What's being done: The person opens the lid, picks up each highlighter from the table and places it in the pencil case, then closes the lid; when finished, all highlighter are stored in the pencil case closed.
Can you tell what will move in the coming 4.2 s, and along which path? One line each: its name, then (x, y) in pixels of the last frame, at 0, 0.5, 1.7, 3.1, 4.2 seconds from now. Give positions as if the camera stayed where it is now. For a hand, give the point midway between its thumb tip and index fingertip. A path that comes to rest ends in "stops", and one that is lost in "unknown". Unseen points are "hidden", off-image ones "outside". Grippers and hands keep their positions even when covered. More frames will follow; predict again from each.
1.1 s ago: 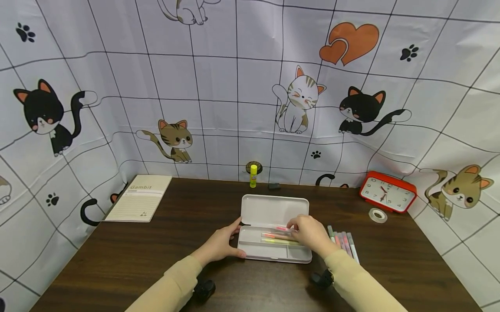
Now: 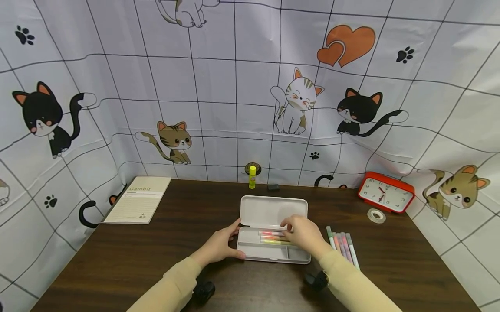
right hand: (278, 230) (290, 230) (321, 237) (353, 250) (350, 245)

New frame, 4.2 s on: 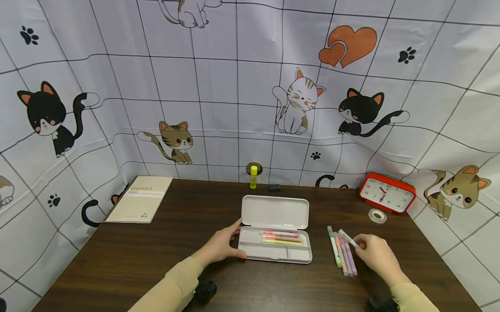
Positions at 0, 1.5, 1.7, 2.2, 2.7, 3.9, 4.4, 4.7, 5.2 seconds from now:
pale green highlighter: (354, 244) (300, 235) (295, 235) (285, 238) (278, 237) (285, 240) stops
right hand: (351, 245) (300, 236) (294, 237) (282, 238) (276, 238) (291, 237) (310, 239) (319, 241) (335, 245)

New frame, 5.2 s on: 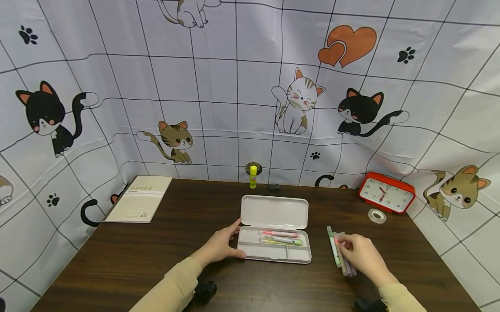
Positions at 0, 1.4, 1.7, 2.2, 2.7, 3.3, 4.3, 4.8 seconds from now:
magenta pink highlighter: (353, 270) (355, 253) (355, 250) (354, 244) (346, 240) (333, 238) (303, 240) (287, 242)
right hand: (334, 245) (351, 250) (352, 250) (354, 247) (346, 243) (331, 240) (304, 241) (289, 243)

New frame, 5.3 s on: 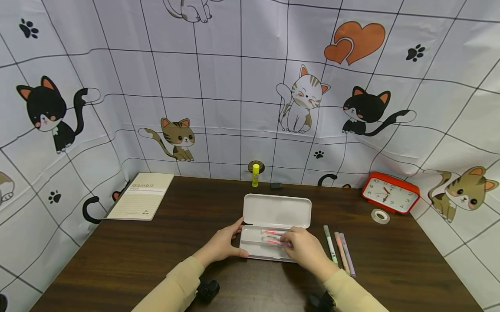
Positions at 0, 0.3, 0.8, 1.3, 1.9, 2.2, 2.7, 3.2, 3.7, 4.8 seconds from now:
magenta pink highlighter: (279, 244) (272, 244) (267, 246) stops
right hand: (280, 243) (271, 244) (264, 245) (272, 241) (288, 240) (299, 241) (317, 243) (335, 248) (342, 248) (354, 251)

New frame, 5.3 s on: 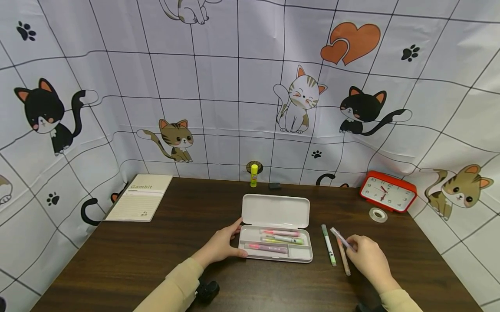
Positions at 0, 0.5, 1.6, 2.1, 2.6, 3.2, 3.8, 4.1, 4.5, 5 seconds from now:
purple highlighter: (345, 242) (331, 242) (299, 243) (283, 244) (272, 248) (263, 250) stops
right hand: (345, 246) (331, 246) (299, 244) (287, 247) (274, 249) (264, 248) (270, 249) (279, 248) (293, 245) (321, 245)

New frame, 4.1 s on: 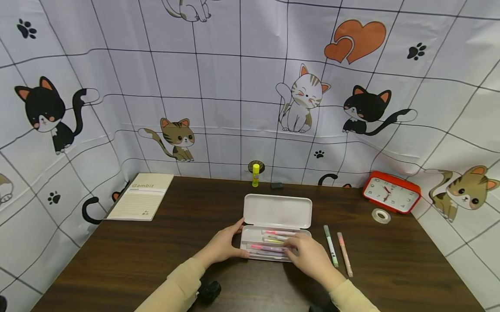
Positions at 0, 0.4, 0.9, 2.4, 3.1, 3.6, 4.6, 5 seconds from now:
peach orange highlighter: (345, 254) (345, 254) (345, 254) (354, 255) (350, 250) (336, 245) (305, 246) (292, 246)
right hand: (281, 248) (295, 246) (323, 246) (347, 252) (344, 249) (332, 245) (305, 246) (294, 246)

